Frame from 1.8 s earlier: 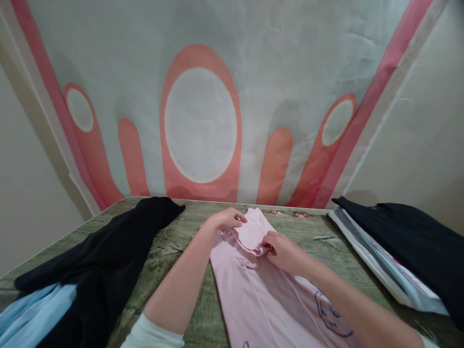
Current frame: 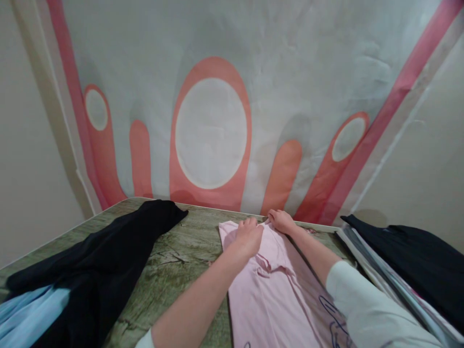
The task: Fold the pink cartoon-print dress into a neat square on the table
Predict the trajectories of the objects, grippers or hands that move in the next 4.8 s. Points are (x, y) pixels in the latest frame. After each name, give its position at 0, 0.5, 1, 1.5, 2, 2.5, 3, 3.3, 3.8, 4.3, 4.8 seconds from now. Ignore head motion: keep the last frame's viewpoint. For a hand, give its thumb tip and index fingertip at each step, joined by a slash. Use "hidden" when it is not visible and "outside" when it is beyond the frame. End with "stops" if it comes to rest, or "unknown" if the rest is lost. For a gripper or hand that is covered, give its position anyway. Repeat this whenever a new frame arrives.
pink cartoon-print dress: (276, 302) (269, 302) (265, 297) (266, 299) stops
left hand: (262, 235)/(263, 234) (284, 262)/(284, 257) (295, 261)/(292, 251) (310, 275)/(306, 254) stops
right hand: (269, 215)/(270, 217) (291, 218)/(288, 221) (298, 230)/(291, 220) (299, 226)/(294, 223) (296, 229)/(295, 230) (296, 223)/(296, 227) (292, 227)/(295, 230) (292, 226)/(295, 229) (291, 225)/(291, 224) (292, 220)/(291, 219) (294, 224)/(293, 221)

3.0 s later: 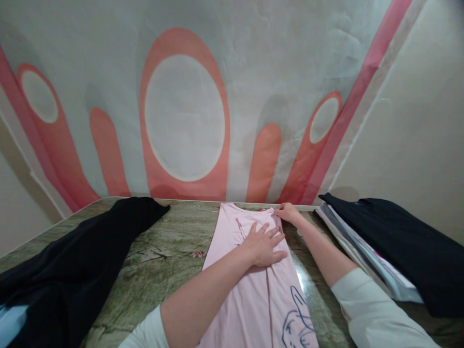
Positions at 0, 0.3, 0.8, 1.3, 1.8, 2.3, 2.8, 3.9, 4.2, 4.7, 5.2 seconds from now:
left hand: (289, 255)/(286, 236) (290, 255)/(286, 236) (289, 255)/(286, 236) (290, 254)/(286, 237) (290, 252)/(286, 238) (230, 216)/(233, 207) (229, 218)/(228, 209) (248, 227)/(249, 215) (252, 232)/(252, 221) (234, 217)/(239, 214) (236, 221)/(238, 217)
right hand: (275, 212)/(277, 214) (275, 211)/(278, 213) (274, 210)/(274, 209) (275, 205)/(274, 204) (277, 209)/(276, 205) (268, 210)/(270, 206) (256, 222)/(264, 212) (256, 222)/(259, 209) (255, 224)/(254, 213) (247, 227)/(248, 222) (252, 220)/(254, 224)

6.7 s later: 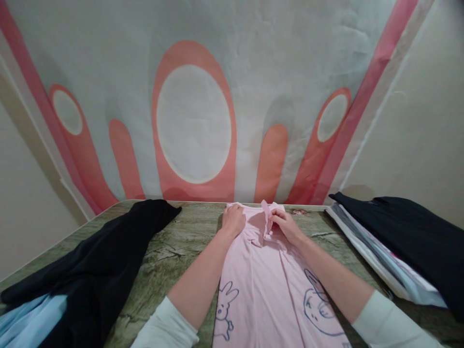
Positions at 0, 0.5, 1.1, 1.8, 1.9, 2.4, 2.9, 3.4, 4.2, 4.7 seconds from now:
left hand: (244, 214)/(245, 212) (246, 213)/(247, 204) (264, 227)/(262, 215) (264, 227)/(263, 216) (261, 224)/(262, 217) (228, 207)/(228, 202) (229, 204)/(226, 198) (226, 207)/(225, 202) (253, 218)/(254, 213) (253, 220)/(253, 211)
right hand: (268, 218)/(269, 221) (258, 229)/(253, 219) (269, 217)/(269, 208) (270, 218)/(269, 208) (268, 219)/(270, 207) (267, 220)/(271, 206) (257, 231)/(254, 216) unknown

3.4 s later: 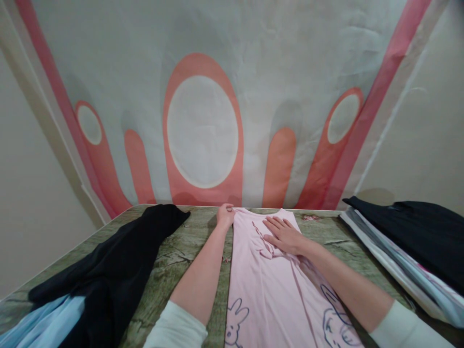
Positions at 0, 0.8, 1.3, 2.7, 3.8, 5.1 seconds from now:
pink cartoon-print dress: (276, 287) (279, 296) stops
left hand: (234, 212)/(233, 206) (262, 223)/(263, 218) (262, 225)/(261, 216) (261, 267)/(254, 244) (265, 261)/(266, 243) outside

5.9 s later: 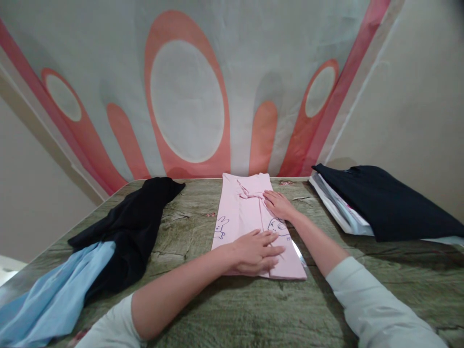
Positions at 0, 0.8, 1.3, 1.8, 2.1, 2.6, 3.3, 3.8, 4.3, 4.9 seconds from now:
pink cartoon-print dress: (251, 219) (251, 219) (251, 219) (251, 219) (251, 219) (251, 219) (251, 219) (251, 219) (251, 219) (252, 237)
left hand: (279, 261)/(285, 251) (274, 262)/(278, 244) (251, 201)/(249, 194) (234, 189)/(231, 181) (233, 188)/(229, 179) (235, 220)/(237, 208) (225, 243)/(230, 226) unknown
right hand: (266, 202)/(263, 195) (268, 218)/(267, 207) (262, 192)/(264, 185) (260, 194)/(265, 186) (260, 195)/(265, 186) (256, 208)/(257, 197) (266, 238)/(262, 218) (267, 245)/(261, 227) (271, 240)/(267, 239) (265, 226)/(268, 229)

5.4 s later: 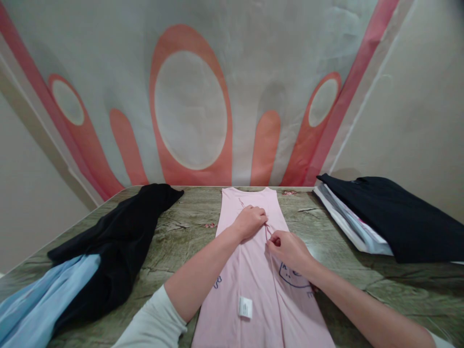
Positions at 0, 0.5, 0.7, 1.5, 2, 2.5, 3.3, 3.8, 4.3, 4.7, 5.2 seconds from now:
pink cartoon-print dress: (254, 250) (255, 250) (255, 250) (253, 250) (253, 250) (253, 250) (253, 250) (251, 249) (253, 208) (252, 214) (253, 213)
left hand: (265, 222)/(265, 223) (265, 222)/(266, 222) (265, 221)/(263, 222) (271, 272)/(280, 261) (275, 305)/(289, 299) (234, 241)/(234, 223) (210, 289)/(224, 290) (222, 286)/(239, 284) (230, 191)/(232, 193) (228, 204)/(221, 190) (229, 205)/(227, 189)
right hand: (271, 241)/(272, 247) (270, 241)/(271, 246) (269, 242)/(272, 246) (280, 232)/(273, 222) (280, 233)/(274, 223) (269, 251)/(265, 228) (304, 294)/(283, 285) (295, 275)/(280, 275) (277, 199)/(274, 203) (271, 202)/(272, 207) (274, 205)/(273, 208)

